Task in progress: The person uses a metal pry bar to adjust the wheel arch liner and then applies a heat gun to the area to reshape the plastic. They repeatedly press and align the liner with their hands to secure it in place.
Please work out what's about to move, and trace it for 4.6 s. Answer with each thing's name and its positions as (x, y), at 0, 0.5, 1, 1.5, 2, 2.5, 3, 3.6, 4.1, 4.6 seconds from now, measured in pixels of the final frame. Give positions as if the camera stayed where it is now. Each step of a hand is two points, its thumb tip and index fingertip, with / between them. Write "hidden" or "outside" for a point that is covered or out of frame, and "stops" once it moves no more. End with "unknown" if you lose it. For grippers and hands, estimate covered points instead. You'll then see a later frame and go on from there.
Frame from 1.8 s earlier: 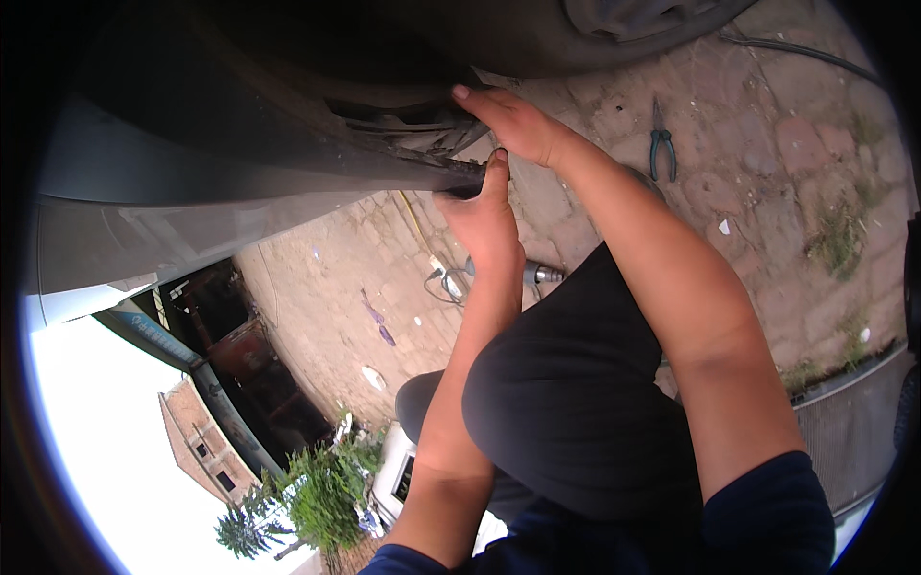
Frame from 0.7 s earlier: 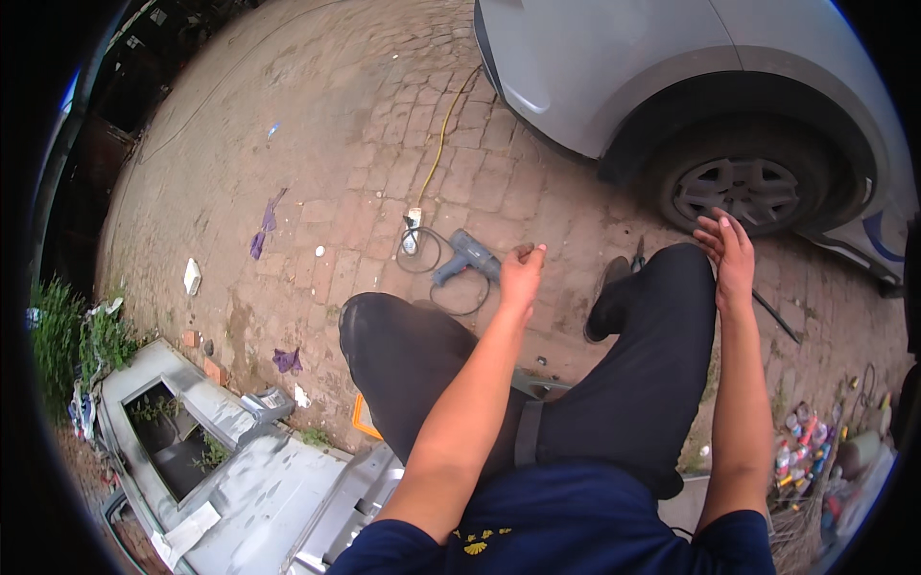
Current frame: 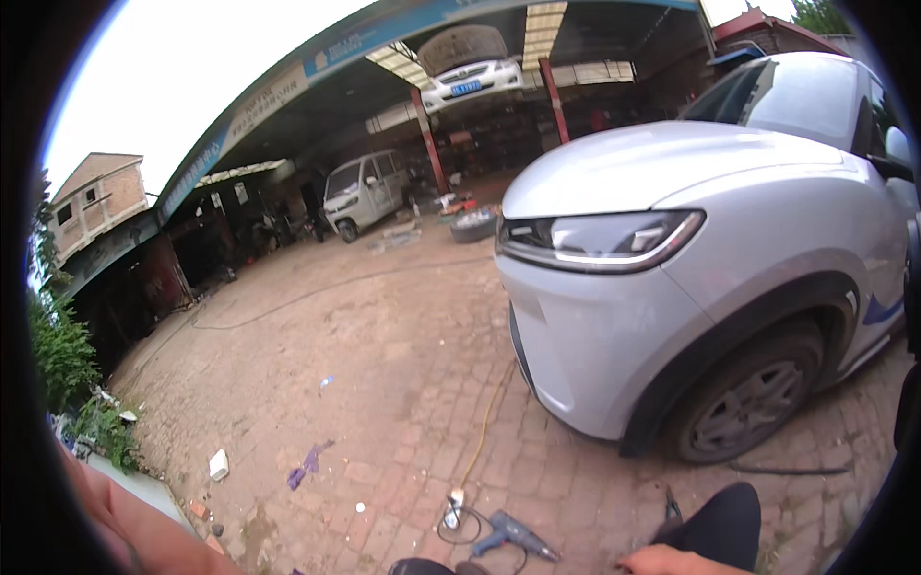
blue-grey heat gun: (514, 532) (514, 532) (511, 544) (515, 552) (536, 513) (602, 532) (643, 510) (667, 500) (639, 518) (623, 522)
left hand: outside/(587, 559) (467, 464)/(444, 395) (488, 555)/(466, 544) (504, 561)/(492, 552) (532, 537)/(515, 529) (603, 573)/(579, 549) (622, 566)/(608, 557) (578, 514)/(567, 497) (485, 460)/(492, 459) (476, 446)/(481, 445)
right hand: outside/(614, 571) (625, 540)/(628, 525) (611, 551)/(613, 542) (604, 539)/(606, 530) (579, 549)/(584, 540) (576, 544)/(578, 543) (620, 524)/(626, 522) (633, 531)/(640, 523) (615, 541)/(618, 528) (602, 550)/(612, 536)

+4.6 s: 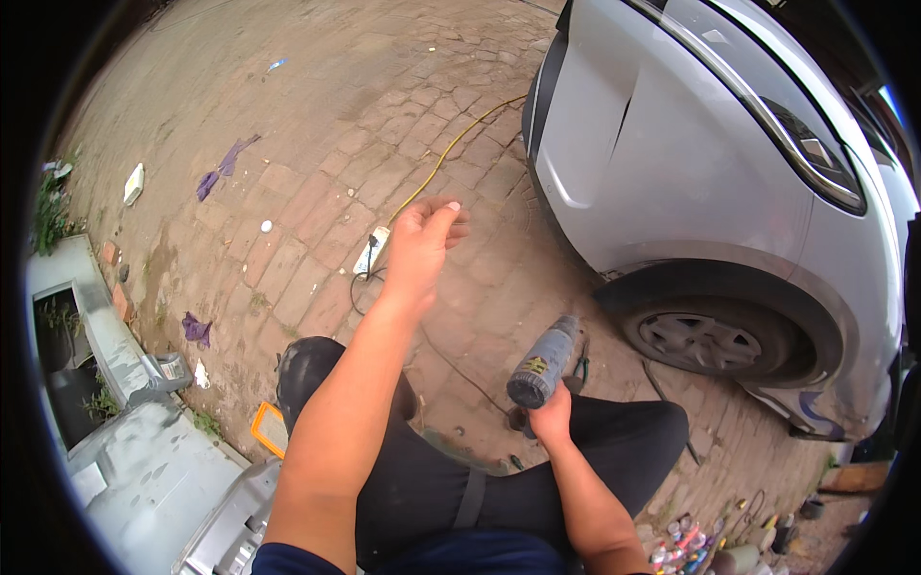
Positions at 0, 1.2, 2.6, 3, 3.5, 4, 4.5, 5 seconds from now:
blue-grey heat gun: (545, 361) (546, 348) (565, 362) (565, 368) (561, 367) (554, 367) (563, 367) (561, 363)
left hand: (454, 204)/(457, 202) (454, 202)/(459, 202) (457, 197)/(462, 196) (486, 202)/(488, 200) (499, 218)/(498, 215) (499, 218)/(498, 217) (496, 215)/(494, 215) (492, 215)/(490, 213)
right hand: (521, 391)/(534, 377) (527, 382)/(538, 367) (541, 386)/(555, 371) (542, 395)/(554, 380) (538, 398)/(551, 384) (532, 398)/(546, 382) (533, 397)/(554, 380) (537, 393)/(548, 380)

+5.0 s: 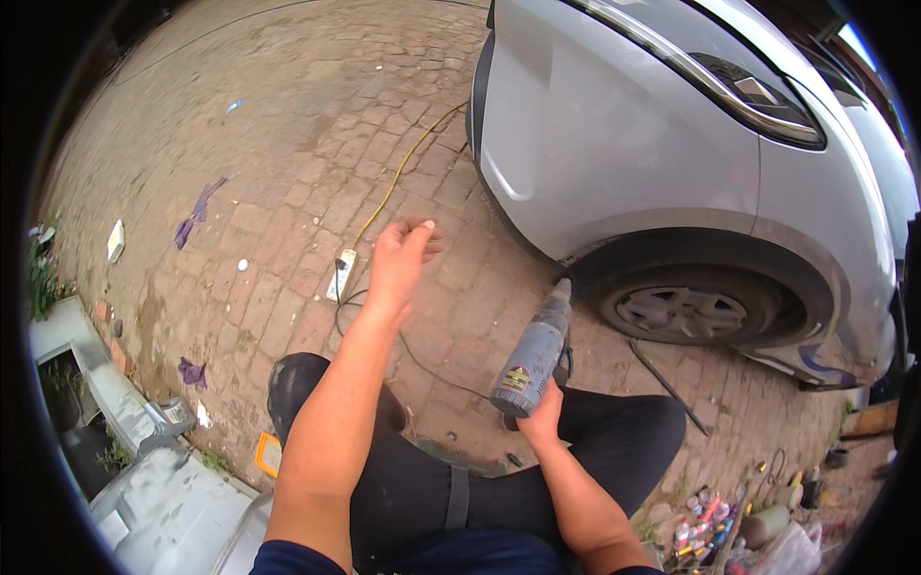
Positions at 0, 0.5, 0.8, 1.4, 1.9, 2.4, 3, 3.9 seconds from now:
blue-grey heat gun: (534, 356) (523, 358) (528, 356) (537, 359) (535, 361) (550, 364) (517, 350) (503, 358)

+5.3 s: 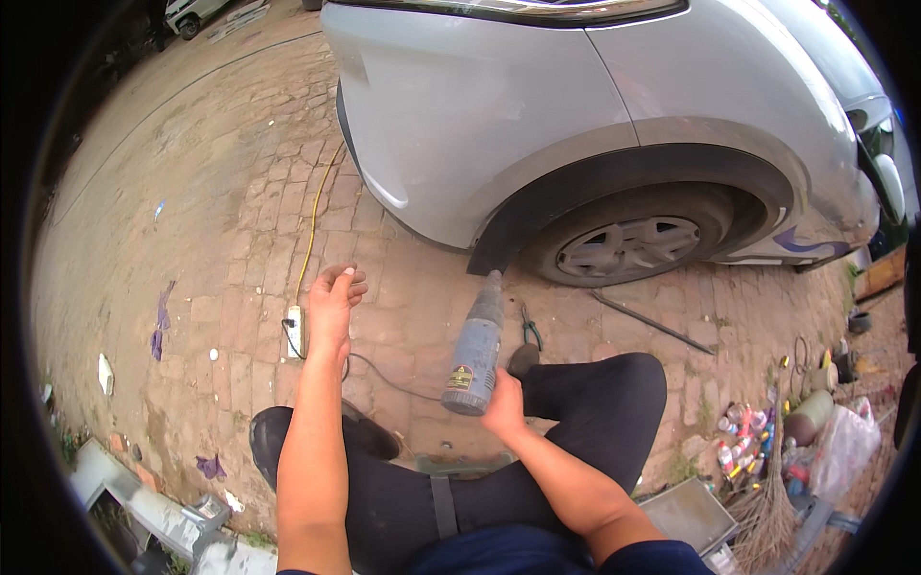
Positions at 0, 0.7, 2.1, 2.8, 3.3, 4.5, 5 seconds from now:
blue-grey heat gun: (476, 354) (483, 347) (555, 360) (565, 365) stops
black plastic wheel arch trim: (633, 165) (633, 165) (620, 172) (624, 179) (617, 183) (608, 193) (607, 189)
left hand: (349, 270)/(353, 265) (356, 274)/(358, 269) (450, 262)/(465, 265) (456, 252)/(477, 236) (456, 278)/(479, 261) (466, 266)/(490, 252) (464, 266)/(505, 252)
right hand: (483, 388)/(481, 374) (475, 387)/(483, 371) (525, 376)/(529, 370) (534, 380)/(538, 373) (531, 381)/(535, 373) (532, 382)/(538, 373) (537, 390)/(544, 377)

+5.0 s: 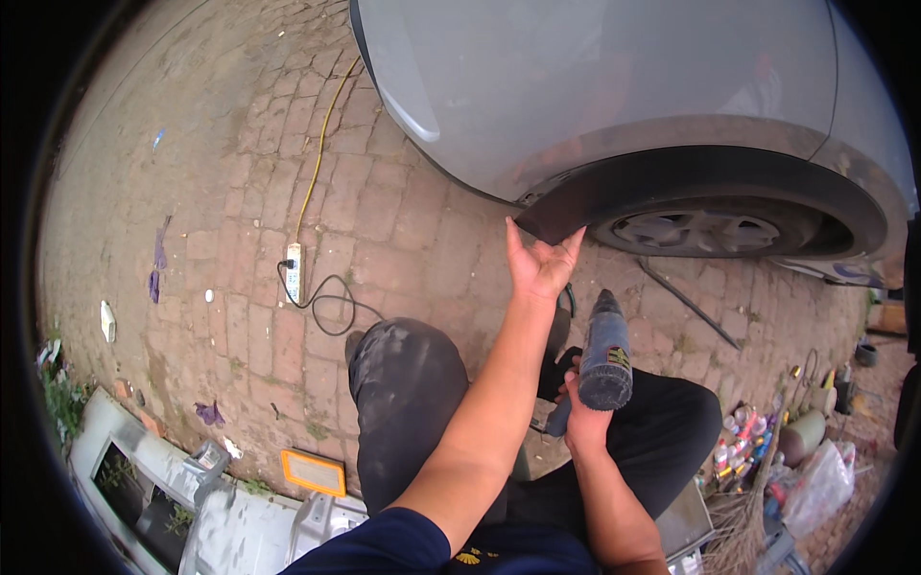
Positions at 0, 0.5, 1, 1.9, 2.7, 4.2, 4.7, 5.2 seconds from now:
blue-grey heat gun: (606, 355) (611, 356) (610, 356) (520, 332) (504, 324) (539, 341) (582, 357) (595, 358)
black plastic wheel arch trim: (702, 165) (696, 168) (699, 167) (737, 162) (737, 162) (737, 162) (719, 166) (702, 169)
left hand: (503, 218)/(556, 207) (516, 206)/(544, 198) (512, 211)/(555, 204) (399, 258)/(429, 250) (405, 258)/(432, 250) (468, 237)/(497, 238) (498, 227)/(539, 207) (507, 218)/(534, 208)
right hand: (567, 378)/(577, 363) (573, 372)/(579, 359) (574, 377)/(583, 361) (495, 371)/(510, 349) (487, 370)/(498, 350) (516, 385)/(529, 363) (547, 381)/(556, 370) (556, 380)/(566, 367)

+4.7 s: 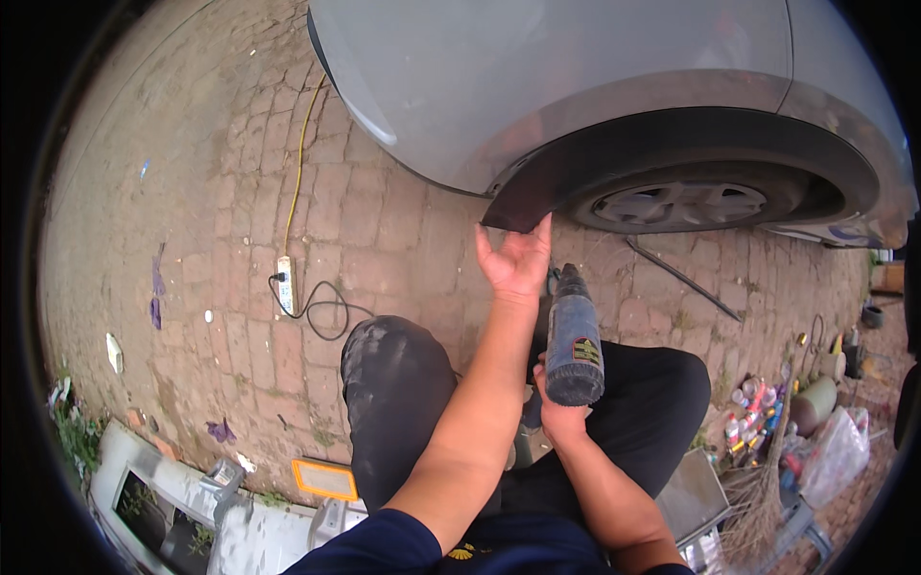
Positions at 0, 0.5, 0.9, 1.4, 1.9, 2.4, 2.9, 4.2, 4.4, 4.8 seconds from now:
black plastic wheel arch trim: (684, 132) (669, 138) (664, 142) (663, 138) (660, 142) stops
left hand: (474, 220)/(513, 196) (483, 210)/(509, 197) (491, 211)/(525, 200) (486, 197)/(513, 186) (509, 191)/(525, 191) (518, 197)/(537, 195) (495, 209)/(483, 204) (493, 203)/(519, 186) (495, 200)/(523, 189) (506, 198)/(525, 188)

